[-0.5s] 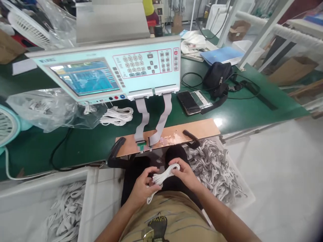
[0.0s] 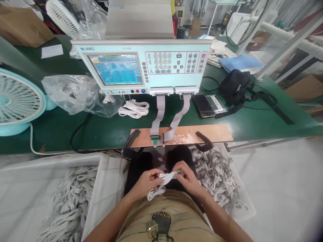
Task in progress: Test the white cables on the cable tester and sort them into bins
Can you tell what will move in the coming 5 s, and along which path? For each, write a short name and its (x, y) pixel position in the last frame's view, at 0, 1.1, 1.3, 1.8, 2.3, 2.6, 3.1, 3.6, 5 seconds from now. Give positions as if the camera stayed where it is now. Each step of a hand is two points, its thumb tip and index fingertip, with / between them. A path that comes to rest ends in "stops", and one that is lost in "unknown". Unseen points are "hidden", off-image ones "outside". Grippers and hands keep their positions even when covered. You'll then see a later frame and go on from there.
coiled white cable bundle: (163, 182) (157, 175) (160, 171) (161, 163) (163, 160) (164, 161) (162, 161) (163, 161) (162, 159)
left hand: (164, 180)/(166, 176) (159, 166)/(157, 167) (158, 161)/(161, 160) (157, 155)/(158, 161) (157, 156)/(162, 148) (156, 155)/(163, 152) (158, 154)/(159, 156) (158, 150)/(156, 159) (156, 148)/(156, 159)
right hand: (176, 174)/(173, 173) (163, 161)/(163, 165) (165, 150)/(164, 154) (163, 149)/(163, 153) (162, 148)/(163, 152) (163, 148)/(163, 152) (163, 148)/(163, 153) (162, 149)/(163, 153) (163, 149)/(161, 151)

